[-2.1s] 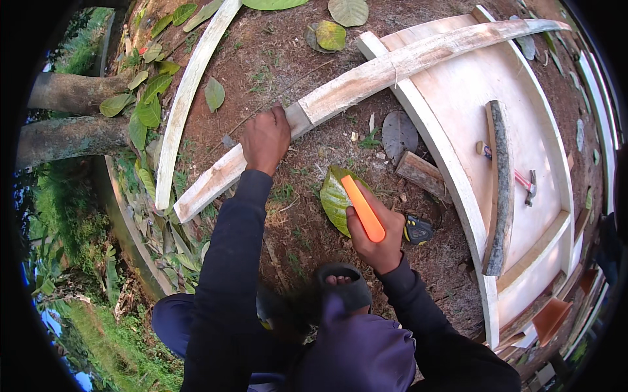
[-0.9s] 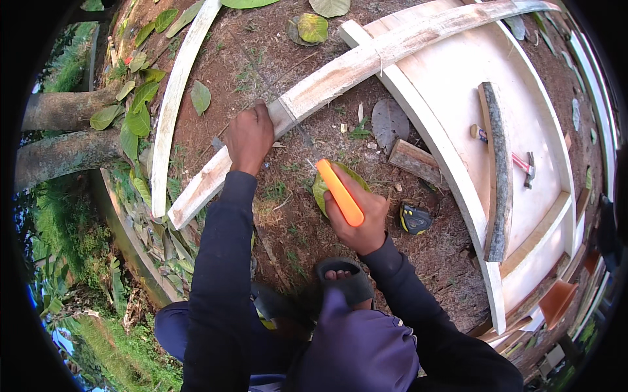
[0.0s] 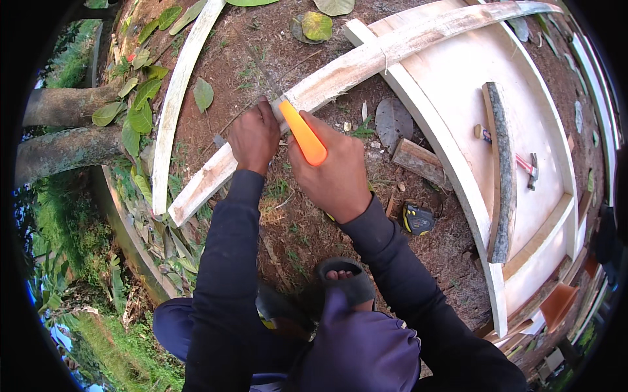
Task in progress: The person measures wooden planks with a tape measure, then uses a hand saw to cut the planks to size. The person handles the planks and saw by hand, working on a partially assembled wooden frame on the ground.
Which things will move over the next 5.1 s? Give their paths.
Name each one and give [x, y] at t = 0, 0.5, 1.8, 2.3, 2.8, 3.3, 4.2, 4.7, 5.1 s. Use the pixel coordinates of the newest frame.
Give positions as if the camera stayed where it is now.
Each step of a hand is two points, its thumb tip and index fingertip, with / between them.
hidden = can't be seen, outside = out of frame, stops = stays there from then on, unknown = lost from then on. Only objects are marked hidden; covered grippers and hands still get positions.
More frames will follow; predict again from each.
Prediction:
hand saw with orange handle: [286, 108] [292, 115] [351, 206] [359, 216] [357, 211] [361, 210] [332, 168] [332, 167] [303, 129]
right hand: [304, 152]/[307, 120] [312, 160]/[315, 128] [374, 270]/[381, 242] [384, 274]/[387, 249] [382, 268]/[383, 244] [378, 254]/[380, 228] [345, 206]/[348, 178] [345, 207]/[348, 179] [322, 178]/[326, 146]

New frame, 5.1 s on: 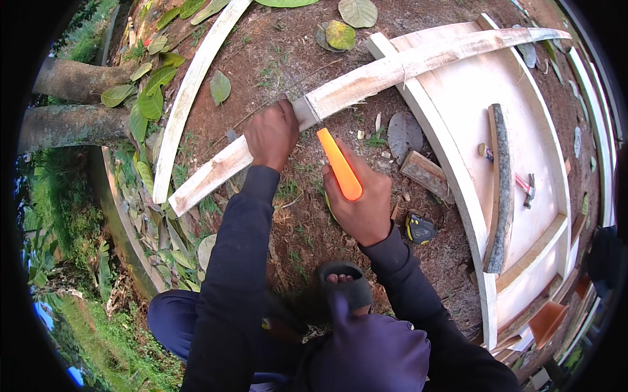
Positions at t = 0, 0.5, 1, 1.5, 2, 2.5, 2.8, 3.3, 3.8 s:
hand saw with orange handle: [324, 134] [309, 112] [318, 122] [309, 115] [314, 128] [309, 119] [364, 212] [351, 189] [350, 185]
left hand: [285, 99]/[280, 122] [283, 100]/[276, 122] [279, 93]/[272, 110] [275, 95]/[267, 110] [276, 96]/[271, 112] stops
right hand: [337, 183]/[344, 153] [316, 153]/[322, 124] [326, 167]/[332, 139] [315, 157]/[322, 130] [319, 163]/[328, 133] [315, 156]/[322, 127] [362, 241]/[371, 211] [350, 219]/[357, 189] [348, 216]/[354, 186]

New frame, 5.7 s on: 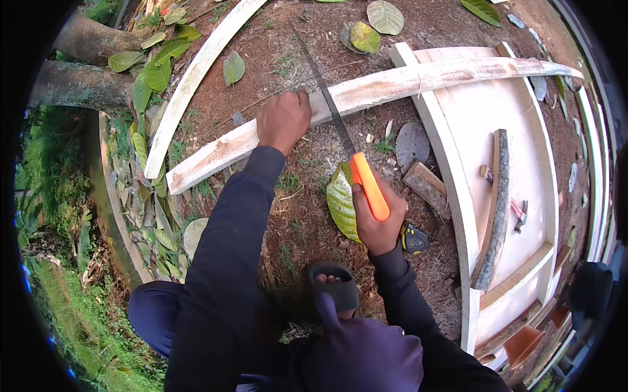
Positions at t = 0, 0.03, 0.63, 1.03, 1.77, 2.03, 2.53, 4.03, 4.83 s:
hand saw with orange handle: [356, 155] [346, 126] [344, 127] [341, 107] [365, 207] [341, 104] [337, 107] [340, 142] [347, 156]
left hand: [300, 89]/[292, 110] [302, 88]/[294, 108] [300, 87]/[291, 107] [303, 86]/[294, 106] [300, 90]/[291, 109] [302, 89]/[293, 109] [301, 86]/[293, 105] [294, 83]/[284, 101] [296, 82]/[284, 101]
right hand: [361, 210]/[371, 185] [354, 179]/[363, 154] [348, 171]/[358, 145] [344, 151]/[353, 127] [373, 266]/[380, 243] [344, 158]/[353, 133] [343, 163]/[352, 135] [341, 189]/[353, 159] [347, 191]/[356, 161]

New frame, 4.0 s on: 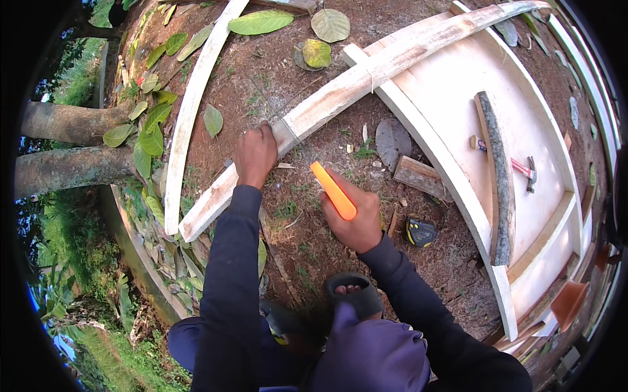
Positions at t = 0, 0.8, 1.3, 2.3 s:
hand saw with orange handle: [316, 168] [326, 178] [314, 162] [305, 152]
right hand: [330, 210]/[333, 179] [335, 210]/[336, 180] [325, 199]/[327, 170] [321, 199]/[325, 170]

